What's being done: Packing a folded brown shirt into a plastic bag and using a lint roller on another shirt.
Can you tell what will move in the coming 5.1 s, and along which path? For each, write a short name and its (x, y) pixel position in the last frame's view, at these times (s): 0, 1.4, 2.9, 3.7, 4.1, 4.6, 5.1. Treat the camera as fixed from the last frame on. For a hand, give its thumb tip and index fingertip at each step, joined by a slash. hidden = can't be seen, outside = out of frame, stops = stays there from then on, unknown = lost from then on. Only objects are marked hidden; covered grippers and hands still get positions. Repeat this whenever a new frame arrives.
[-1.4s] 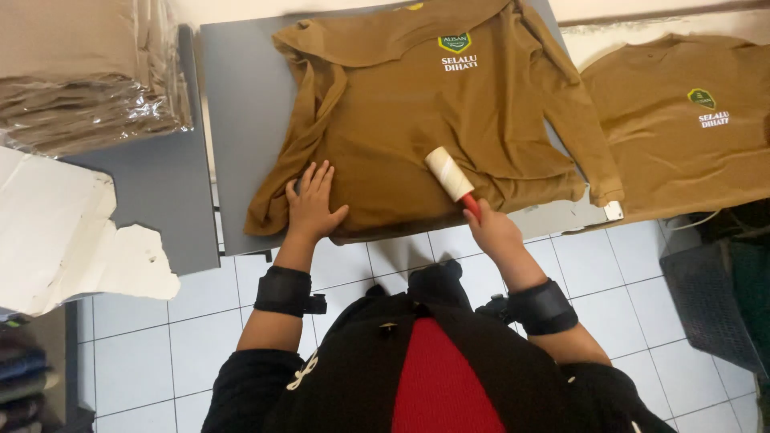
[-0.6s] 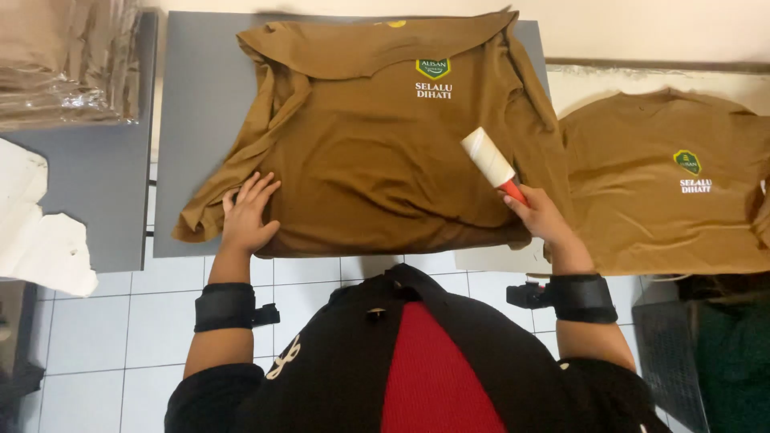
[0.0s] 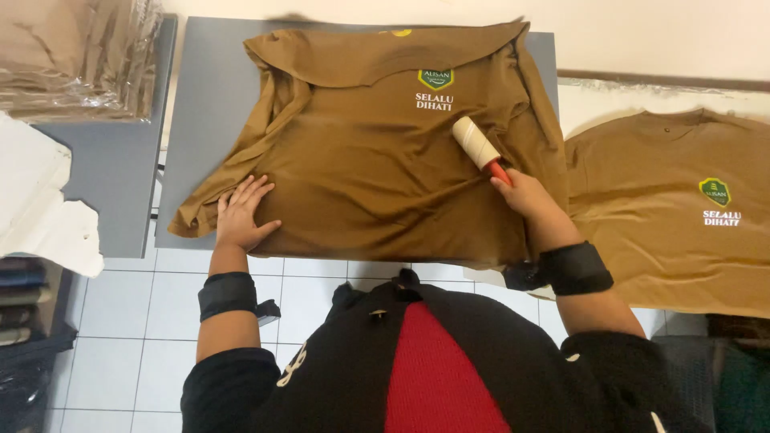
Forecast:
lint roller with red handle: (481, 149) (397, 212) (446, 224) (494, 206) (487, 214) (497, 179) (396, 166)
left hand: (279, 226)/(272, 185) (292, 224)/(275, 175) (295, 224)/(284, 174) (286, 222)/(271, 179) (280, 221)/(265, 179) (298, 218)/(270, 177) (304, 221)/(277, 176)
right hand: (495, 180)/(504, 179) (408, 250)/(417, 229) (471, 254)/(476, 232) (514, 241)/(513, 219) (508, 245)/(513, 224) (501, 217)/(512, 197) (429, 177)/(426, 165)

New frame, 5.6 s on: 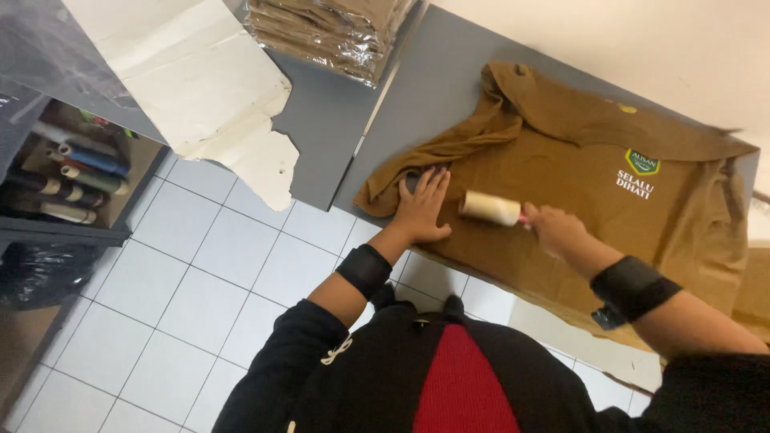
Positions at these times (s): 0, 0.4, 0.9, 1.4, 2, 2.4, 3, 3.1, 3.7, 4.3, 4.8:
lint roller with red handle: (497, 210) (493, 215) (575, 202) (637, 195) (641, 256) (681, 253) (655, 270) (633, 286) (650, 272) (656, 359) (662, 377)
brown long-sleeved shirt: (571, 192) (583, 204) (550, 213) (541, 211) (534, 213) (530, 209) (534, 213) (534, 211) (549, 233) (550, 218) (540, 228)
left hand: (448, 228)/(445, 173) (440, 216)/(449, 177) (423, 211)/(437, 178) (419, 208)/(433, 178) (415, 204)/(431, 176) (414, 203)/(429, 175) (411, 205)/(425, 176) (409, 205)/(421, 174) (358, 166)/(347, 151) (541, 168)/(550, 152) (534, 152)/(536, 149)
right hand: (529, 224)/(529, 214) (527, 235)/(519, 217) (593, 229)/(590, 224) (648, 234)/(653, 227) (664, 289)/(665, 277) (692, 291)/(696, 282) (685, 303)/(688, 292) (676, 307)/(674, 295) (668, 306)/(676, 301) (644, 389)/(649, 389) (648, 404)/(651, 407)

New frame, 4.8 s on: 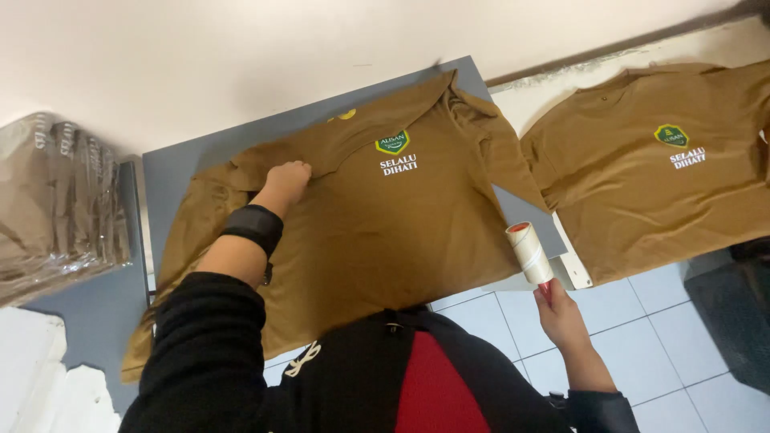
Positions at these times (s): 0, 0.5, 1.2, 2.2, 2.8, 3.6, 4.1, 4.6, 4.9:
lint roller with red handle: (532, 259) (499, 228) (441, 160) (355, 253) (328, 238) (491, 134) (559, 141) (493, 112) (455, 117)
brown long-sleeved shirt: (367, 223) (358, 232) (349, 232) (340, 231) (355, 235) (366, 220) (371, 234) (368, 247) (369, 250)
left hand: (302, 179)/(303, 174) (327, 268)/(337, 261) (284, 249)/(254, 211) (277, 241)/(263, 215) (264, 232)/(262, 222) (262, 248)/(261, 233) (265, 264)/(263, 244) (273, 304)/(256, 233) (256, 255)/(253, 240)
right hand: (537, 292)/(544, 288) (505, 264)/(514, 255) (457, 191)/(463, 184) (395, 256)/(393, 244) (360, 246)/(365, 234) (499, 161)/(512, 157) (566, 162)/(578, 164) (509, 145)/(512, 132) (469, 149)/(468, 145)

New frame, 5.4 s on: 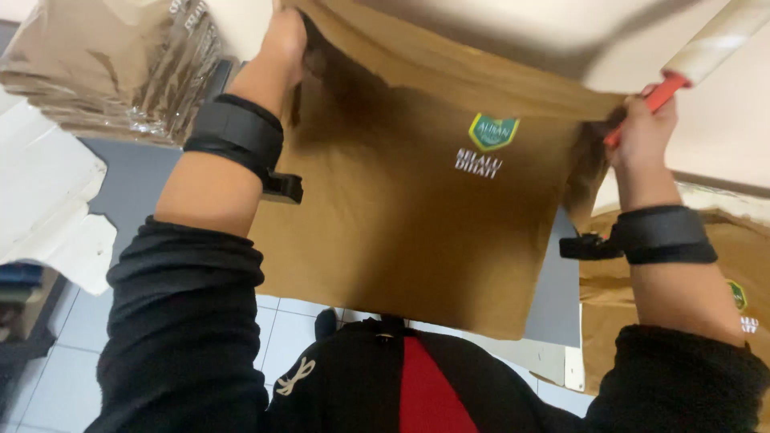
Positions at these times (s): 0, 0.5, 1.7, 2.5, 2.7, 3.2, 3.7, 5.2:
lint roller with red handle: (704, 51) hidden (460, 267) (559, 276) (505, 270) (544, 280) (530, 258) (486, 284)
brown long-sleeved shirt: (415, 180) (471, 131) (417, 207) (418, 204) (419, 202) (421, 207) (414, 196) (415, 206)
left hand: (304, 22)/(310, 5) (275, 91)/(313, 61) (302, 261)/(304, 223) (301, 258)/(300, 219) (298, 257)/(297, 219) (294, 259)/(295, 222) (346, 246)/(351, 224) (371, 270)/(370, 240)

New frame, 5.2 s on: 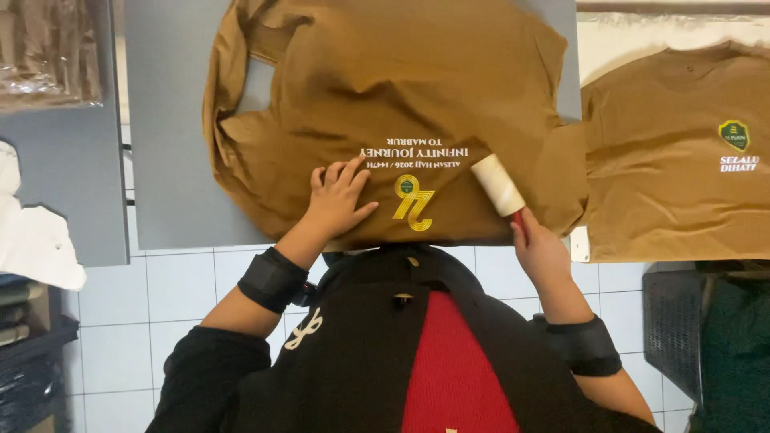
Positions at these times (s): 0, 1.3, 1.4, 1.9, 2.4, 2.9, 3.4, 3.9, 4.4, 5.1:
lint roller with red handle: (502, 192) (503, 182) (454, 187) (464, 147) (454, 111) (402, 84) (370, 95) (368, 117) (370, 142) (477, 48)
brown long-sleeved shirt: (409, 120) (405, 139) (407, 137) (402, 122) (418, 119) (418, 113) (415, 101) (408, 109) (400, 118) (421, 117)
left hand: (374, 205)/(365, 172) (315, 213)/(321, 189) (315, 213)/(321, 189) (311, 214)/(315, 185) (312, 222)/(305, 175) (311, 220)/(301, 168) (309, 218)/(298, 166) (306, 214)/(293, 171) (302, 214)/(289, 171) (297, 215)/(292, 171)
right hand: (510, 230)/(516, 212) (487, 216)/(503, 210) (453, 226)/(468, 215) (459, 192)/(476, 181) (467, 149)/(478, 134) (430, 115)/(439, 102) (399, 118)/(410, 107) (397, 136)/(409, 122) (396, 155)/(407, 144) (492, 78)/(508, 74)

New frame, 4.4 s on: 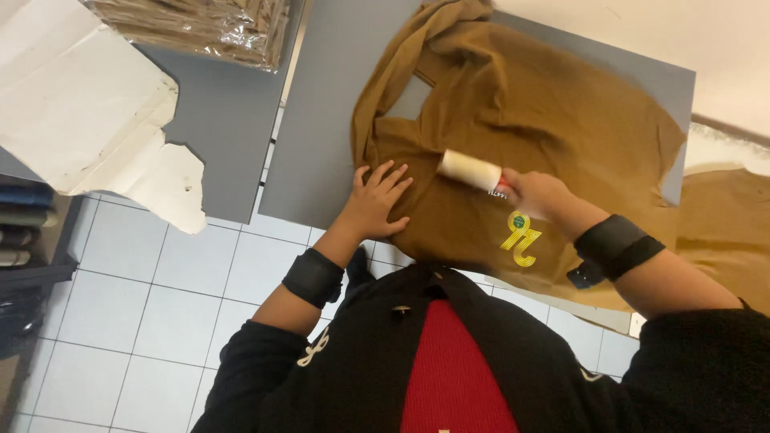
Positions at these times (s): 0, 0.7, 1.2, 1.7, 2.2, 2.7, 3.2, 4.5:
lint roller with red handle: (475, 173) (578, 120) (688, 139) (645, 135) (660, 113) (708, 147) (675, 167) (759, 187)
brown long-sleeved shirt: (529, 156) (536, 162) (533, 177) (527, 183) (523, 177) (518, 175) (520, 178) (629, 163)
left hand: (405, 221)/(408, 180) (401, 221)/(411, 181) (405, 221)/(414, 180) (409, 227)/(418, 188) (408, 228)/(415, 190) (405, 224)/(414, 187) (421, 241)/(432, 217) (599, 255)/(610, 261)
right hand: (500, 189)/(507, 183) (589, 146)/(599, 147) (690, 165)/(696, 172) (651, 157)/(658, 159) (662, 137)/(666, 142) (726, 159)/(699, 182) (678, 196)/(670, 196) (684, 227)/(702, 231)

